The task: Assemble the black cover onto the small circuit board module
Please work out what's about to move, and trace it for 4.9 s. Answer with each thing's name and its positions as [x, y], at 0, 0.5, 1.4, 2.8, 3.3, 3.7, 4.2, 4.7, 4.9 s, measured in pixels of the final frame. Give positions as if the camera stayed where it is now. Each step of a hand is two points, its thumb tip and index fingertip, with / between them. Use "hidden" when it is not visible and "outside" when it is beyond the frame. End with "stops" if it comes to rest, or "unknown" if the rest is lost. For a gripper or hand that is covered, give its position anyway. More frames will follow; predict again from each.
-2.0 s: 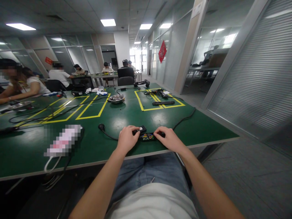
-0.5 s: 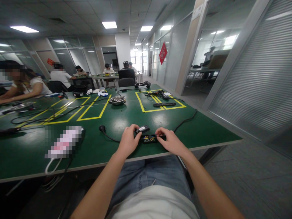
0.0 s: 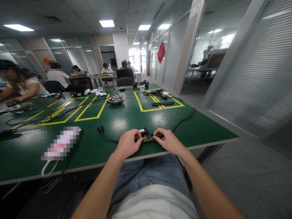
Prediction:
black plastic cover with white label: [142, 131] [142, 131] [142, 131] [149, 137] [149, 137] [148, 137] [142, 131] stops
left hand: [140, 139]/[140, 140] [141, 136]/[141, 139] [140, 136]/[140, 140] [148, 141]/[151, 137] [148, 141]/[151, 137] [146, 140]/[149, 136] [140, 136]/[141, 137] [142, 138]/[142, 141] [141, 137]/[141, 141]

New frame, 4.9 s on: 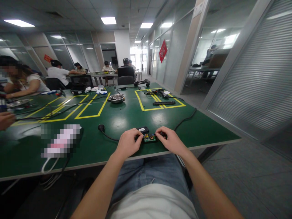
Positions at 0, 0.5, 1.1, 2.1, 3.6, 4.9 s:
black plastic cover with white label: [143, 130] [143, 130] [143, 130] [149, 136] [143, 131] [140, 130]
left hand: [141, 136]/[142, 140] [141, 136]/[141, 139] [140, 132]/[143, 131] [148, 139]/[151, 136] [142, 137]/[142, 139] [139, 131]/[140, 128]

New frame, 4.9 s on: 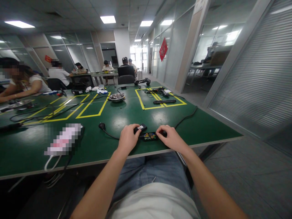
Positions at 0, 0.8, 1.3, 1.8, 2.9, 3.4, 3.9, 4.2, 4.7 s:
black plastic cover with white label: [141, 128] [150, 134] [143, 130] [144, 130] [147, 128] [148, 132] [143, 130] stops
left hand: [139, 130]/[141, 127] [147, 139]/[150, 137] [140, 132]/[142, 133] [142, 134]/[141, 138] [144, 132]/[147, 127] [145, 134]/[148, 131] [141, 135]/[141, 138] stops

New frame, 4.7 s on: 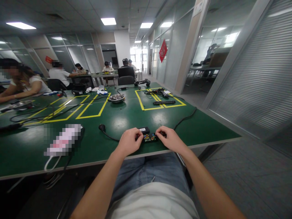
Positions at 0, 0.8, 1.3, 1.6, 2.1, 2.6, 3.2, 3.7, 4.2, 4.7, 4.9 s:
black plastic cover with white label: [143, 131] [142, 131] [150, 135] [144, 128] [144, 130] [144, 130] [144, 130] [143, 130] [149, 132] [150, 136] [150, 136]
left hand: [141, 136]/[141, 140] [139, 132]/[142, 129] [148, 140]/[151, 137] [141, 132]/[142, 130] [142, 137]/[142, 138] [143, 134]/[143, 137] [142, 137]/[143, 140] [142, 133]/[144, 132] [147, 135]/[150, 131] [149, 140]/[152, 136] [149, 140]/[152, 136]

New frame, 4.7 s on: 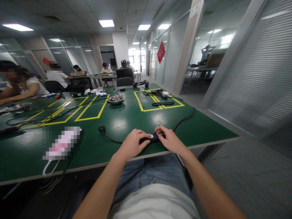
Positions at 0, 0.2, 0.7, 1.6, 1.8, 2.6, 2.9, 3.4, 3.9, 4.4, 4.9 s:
black plastic cover with white label: [150, 137] [150, 137] [149, 136] [143, 132] [143, 132] [141, 131] [140, 132] [149, 136] [150, 136] [143, 131] [145, 132]
left hand: [149, 141]/[152, 137] [149, 141]/[152, 137] [146, 137]/[148, 133] [143, 138]/[143, 141] [142, 137]/[143, 140] [140, 132]/[140, 130] [139, 133]/[139, 129] [147, 140]/[149, 137] [147, 141]/[149, 137] [138, 133]/[140, 133] [142, 139]/[142, 140]
right hand: [158, 134]/[154, 133] [158, 135]/[155, 134] [157, 135]/[155, 135] [155, 136]/[155, 137] [156, 135]/[155, 136] [156, 135]/[155, 138] [156, 135]/[155, 138] [158, 136]/[154, 130] [159, 140]/[153, 135] [156, 138]/[154, 136] [155, 137]/[155, 138]

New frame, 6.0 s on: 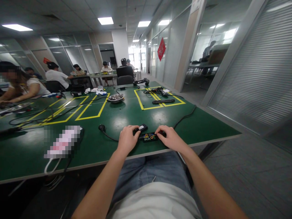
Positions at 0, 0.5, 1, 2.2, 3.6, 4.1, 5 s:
black plastic cover with white label: [141, 129] [149, 135] [150, 135] [142, 128] [143, 130] [144, 128] [150, 136]
left hand: [138, 131]/[139, 127] [146, 139]/[150, 135] [146, 140]/[150, 135] [138, 133]/[138, 130] [143, 133]/[146, 131] [142, 131]/[145, 128] [149, 140]/[151, 135]

